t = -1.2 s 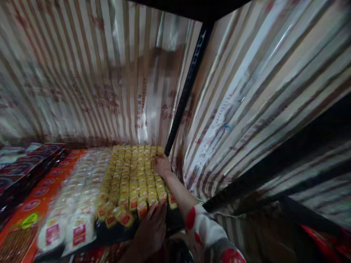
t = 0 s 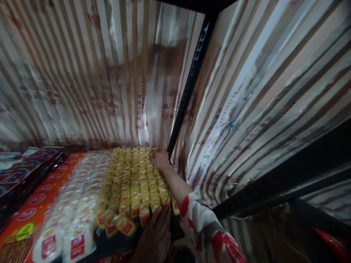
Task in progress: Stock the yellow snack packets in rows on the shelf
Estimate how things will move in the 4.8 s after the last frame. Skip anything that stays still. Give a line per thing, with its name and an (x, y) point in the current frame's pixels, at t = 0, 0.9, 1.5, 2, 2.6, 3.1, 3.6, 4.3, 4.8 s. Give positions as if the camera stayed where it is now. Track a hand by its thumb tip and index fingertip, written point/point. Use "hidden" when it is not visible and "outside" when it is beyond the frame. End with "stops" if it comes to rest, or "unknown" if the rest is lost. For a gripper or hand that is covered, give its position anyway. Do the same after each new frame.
left hand: (172, 234)/(173, 217) (169, 235)/(172, 218) (179, 232)/(181, 216) (177, 230)/(180, 215) (178, 230)/(179, 213) (178, 230)/(179, 212) (180, 230)/(181, 212) (180, 230)/(181, 209) (180, 230)/(181, 209)
right hand: (152, 154)/(153, 154) (179, 219)/(176, 201) (182, 209)/(179, 196) (180, 186)/(170, 179) (176, 166)/(163, 166) unknown

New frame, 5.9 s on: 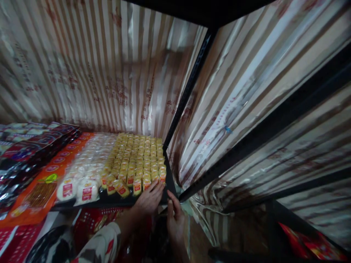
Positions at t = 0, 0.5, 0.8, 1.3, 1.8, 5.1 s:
yellow snack packet: (122, 189) (122, 189) (120, 187) (125, 183) (123, 181) (121, 182)
left hand: (161, 200)/(165, 191) (113, 205)/(116, 194) (103, 193)/(104, 185) (107, 188)/(109, 185) (108, 187)/(109, 183) (102, 236)/(104, 234)
right hand: (170, 202)/(168, 194) (137, 215)/(131, 207) (117, 212)/(111, 200) (120, 207)/(121, 188) (119, 202)/(121, 184) (112, 231)/(110, 231)

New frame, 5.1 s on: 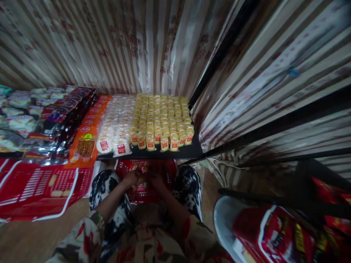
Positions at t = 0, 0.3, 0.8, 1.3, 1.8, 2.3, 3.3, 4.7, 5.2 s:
yellow snack packet: hidden (146, 175) (146, 175) (135, 171) (131, 157) (134, 145) stops
left hand: (140, 178)/(141, 177) (142, 178)/(142, 175) (139, 186)/(143, 175) (129, 174)/(131, 169) (127, 157)/(127, 149) (130, 146)/(133, 138) (130, 144)/(131, 143) unknown
right hand: (146, 175)/(145, 176) (152, 176)/(150, 174) (153, 179)/(149, 174) (140, 177)/(140, 173) (136, 165)/(135, 157) (138, 159)/(133, 150) (139, 158)/(134, 148) unknown

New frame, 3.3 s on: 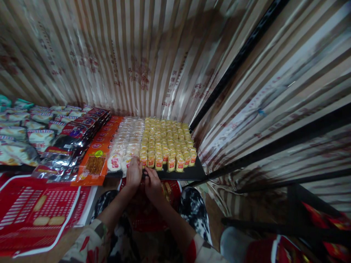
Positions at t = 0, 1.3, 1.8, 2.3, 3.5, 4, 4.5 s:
yellow snack packet: hidden hidden hidden hidden (160, 192) (163, 175) (163, 168)

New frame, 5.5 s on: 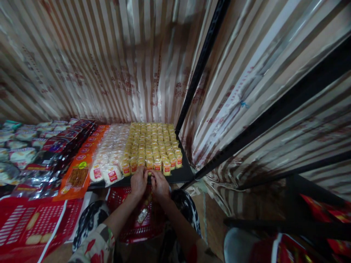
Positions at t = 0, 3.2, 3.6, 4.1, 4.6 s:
yellow snack packet: hidden (140, 203) (142, 204) (151, 199) (161, 188)
left hand: (146, 171)/(147, 172) (140, 206)/(142, 198) (140, 204)/(145, 201) (149, 197)/(150, 198) (162, 189)/(159, 184)
right hand: (153, 178)/(149, 171) (143, 206)/(142, 196) (149, 205)/(148, 193) (156, 198)/(157, 193) (165, 196)/(165, 186)

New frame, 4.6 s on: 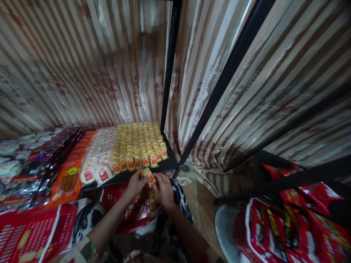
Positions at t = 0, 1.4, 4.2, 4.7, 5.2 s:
yellow snack packet: (149, 177) (161, 160) stops
yellow snack packet: hidden hidden hidden (132, 194) (140, 194)
left hand: (149, 177)/(147, 174) (156, 171)/(158, 165) unknown
right hand: (153, 183)/(153, 175) (162, 162)/(163, 159) unknown

